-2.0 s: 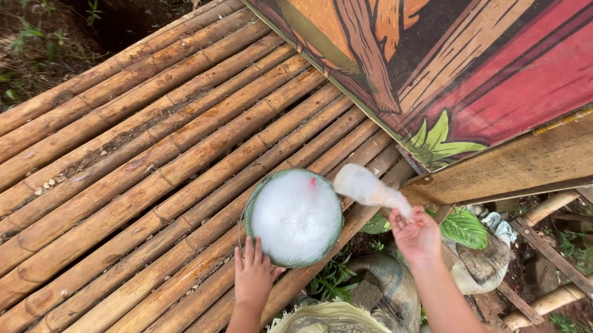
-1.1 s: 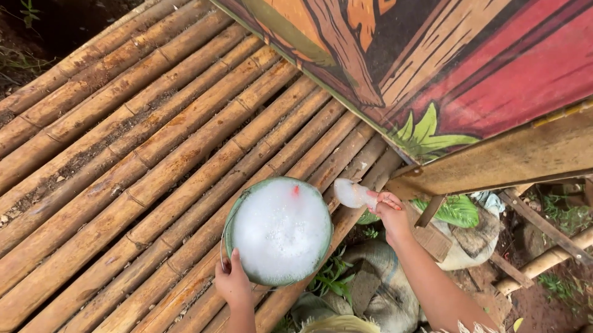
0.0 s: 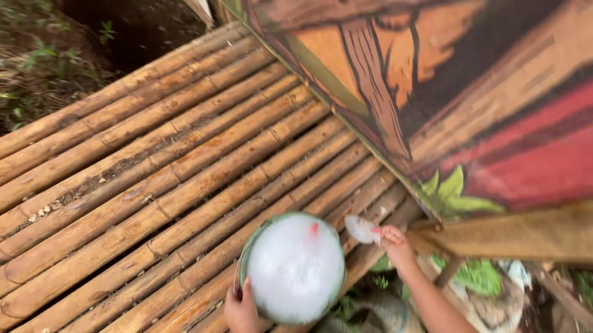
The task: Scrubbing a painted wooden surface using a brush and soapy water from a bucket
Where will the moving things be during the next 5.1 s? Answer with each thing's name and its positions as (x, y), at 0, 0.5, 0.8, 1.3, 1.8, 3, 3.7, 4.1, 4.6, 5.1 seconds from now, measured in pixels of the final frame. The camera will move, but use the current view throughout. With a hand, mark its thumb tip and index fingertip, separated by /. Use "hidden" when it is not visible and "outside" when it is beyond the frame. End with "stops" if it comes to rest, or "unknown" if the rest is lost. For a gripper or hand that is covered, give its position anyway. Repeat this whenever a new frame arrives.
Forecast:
wooden-handled paintbrush: (369, 232) (358, 193) (341, 197) (364, 184) (370, 173) (364, 176) (343, 193) (362, 174) (348, 182) (357, 178)
left hand: (247, 279)/(246, 291) (242, 288)/(233, 296) (245, 286)/(240, 296) (241, 284)/(238, 292) (240, 285)/(238, 295) (243, 285)/(237, 297) (244, 286)/(237, 296) (243, 287)/(241, 302) stops
right hand: (383, 241)/(381, 239) (367, 200)/(363, 199) (350, 212)/(348, 212) (374, 197)/(370, 195) (377, 186)/(371, 184) (373, 194)/(364, 188) (352, 208)/(346, 208) (370, 184)/(367, 181) (358, 191)/(355, 198) (370, 189)/(355, 192)

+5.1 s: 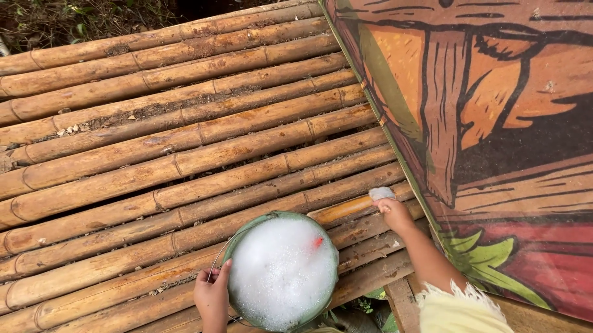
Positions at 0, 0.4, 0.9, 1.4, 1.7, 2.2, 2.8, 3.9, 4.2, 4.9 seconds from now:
green bucket of soapy water: (281, 270) (280, 269) (282, 270) (280, 267) (282, 263) (284, 199) (282, 193) stops
wooden-handled paintbrush: (383, 198) (346, 219) (363, 196) (320, 246) (325, 247) (323, 186) (320, 180) (339, 228) (382, 198) (366, 209)
left hand: (228, 262)/(221, 278) (228, 261)/(220, 277) (228, 260)/(221, 275) (214, 270)/(224, 279) (216, 262)/(227, 272) (236, 209)/(227, 219) (240, 207)/(224, 204) (293, 230)/(252, 216) (293, 232)/(251, 217) (297, 225)/(290, 222)
right hand: (391, 215)/(374, 212) (359, 234)/(350, 238) (380, 210)/(385, 211) (336, 245)/(329, 245) (340, 243)/(333, 245) (338, 179)/(334, 182) (330, 172)/(326, 177) (341, 232)/(340, 233) (384, 208)/(382, 206) (370, 223)/(369, 219)

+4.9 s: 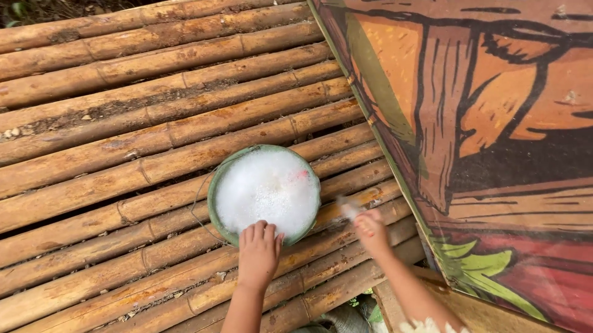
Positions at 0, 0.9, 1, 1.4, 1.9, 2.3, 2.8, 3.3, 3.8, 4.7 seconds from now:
wooden-handled paintbrush: (353, 213) (375, 206) (374, 203) (350, 221) (331, 242) (338, 231) (350, 228) (362, 218) (390, 209) (389, 202)
left hand: (282, 236)/(274, 231) (235, 230)/(211, 215) (233, 229)/(207, 215) (234, 229)/(208, 213) stops
right hand: (358, 227)/(356, 224) (380, 216)/(378, 216) (374, 217)/(372, 217) (360, 227)/(359, 221) (338, 269)/(336, 269) (338, 256)/(340, 261) (348, 253)/(350, 259) (358, 241)/(357, 246) (384, 226)/(380, 228) (390, 216)/(390, 216)

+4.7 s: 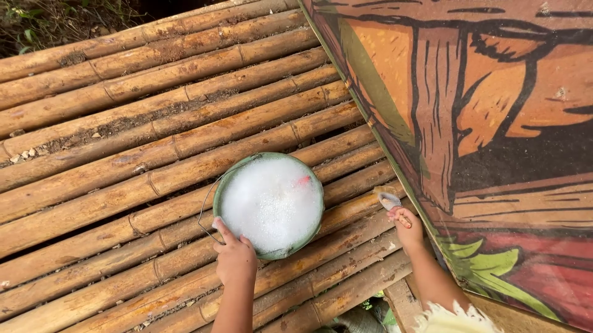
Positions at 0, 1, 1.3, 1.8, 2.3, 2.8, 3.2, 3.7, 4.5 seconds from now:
wooden-handled paintbrush: (393, 205) (361, 234) (333, 202) (314, 211) (365, 228) (336, 232) (373, 217) (353, 232) (391, 223)
left hand: (239, 237)/(213, 221) (239, 238)/(213, 222) (239, 239)/(213, 222) (257, 233)/(215, 222) (253, 245)/(225, 230) (250, 248)/(241, 247) (275, 250)/(246, 242) stops
right hand: (395, 220)/(395, 221) (366, 243)/(367, 249) (351, 207)/(344, 196) (317, 212)/(314, 209) (375, 238)/(373, 230) (340, 250)/(336, 258) (376, 230)/(374, 231) (362, 240)/(359, 236) (392, 240)/(385, 241)

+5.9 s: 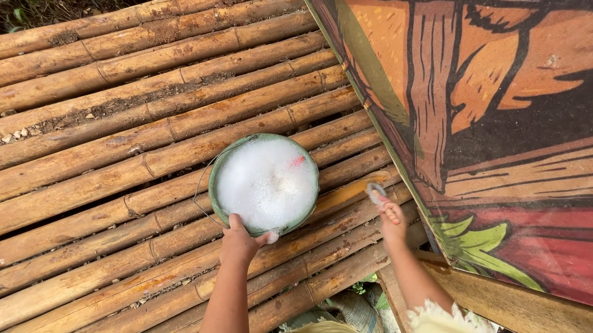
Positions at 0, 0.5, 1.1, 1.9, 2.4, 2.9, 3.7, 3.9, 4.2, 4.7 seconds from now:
wooden-handled paintbrush: (380, 198) (360, 207) (344, 215) (359, 229) (327, 242) (339, 228) (333, 236) (390, 204) (364, 200) (293, 207)
right hand: (378, 213)/(384, 217) (362, 215)/(370, 215) (349, 226)/(358, 227) (372, 253)/(371, 241) (345, 257)/(338, 243) (357, 253)/(351, 232) (353, 250)/(347, 237) (395, 225)/(395, 214) (371, 225)/(374, 211) (304, 223)/(298, 207)

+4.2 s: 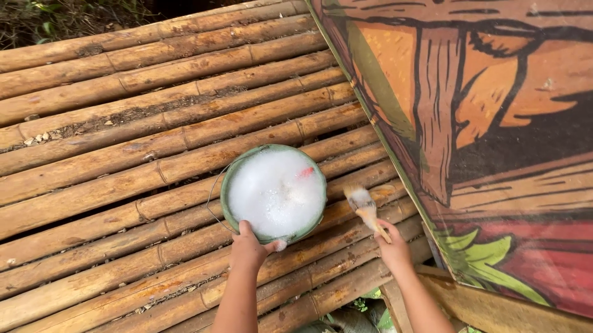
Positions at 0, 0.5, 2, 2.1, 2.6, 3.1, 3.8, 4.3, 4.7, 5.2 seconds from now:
wooden-handled paintbrush: (367, 212) (298, 216) (323, 239) (327, 241) (321, 245) (347, 219) (321, 241) (388, 201) (335, 226) (338, 219)
right hand: (374, 236)/(376, 222) (308, 232)/(302, 216) (341, 262)/(333, 244) (345, 261)/(336, 243) (341, 264)/(331, 246) (356, 255)/(352, 242) (341, 258)/(325, 238) (399, 212)/(398, 220) (353, 238)/(339, 225) (352, 228)/(340, 223)

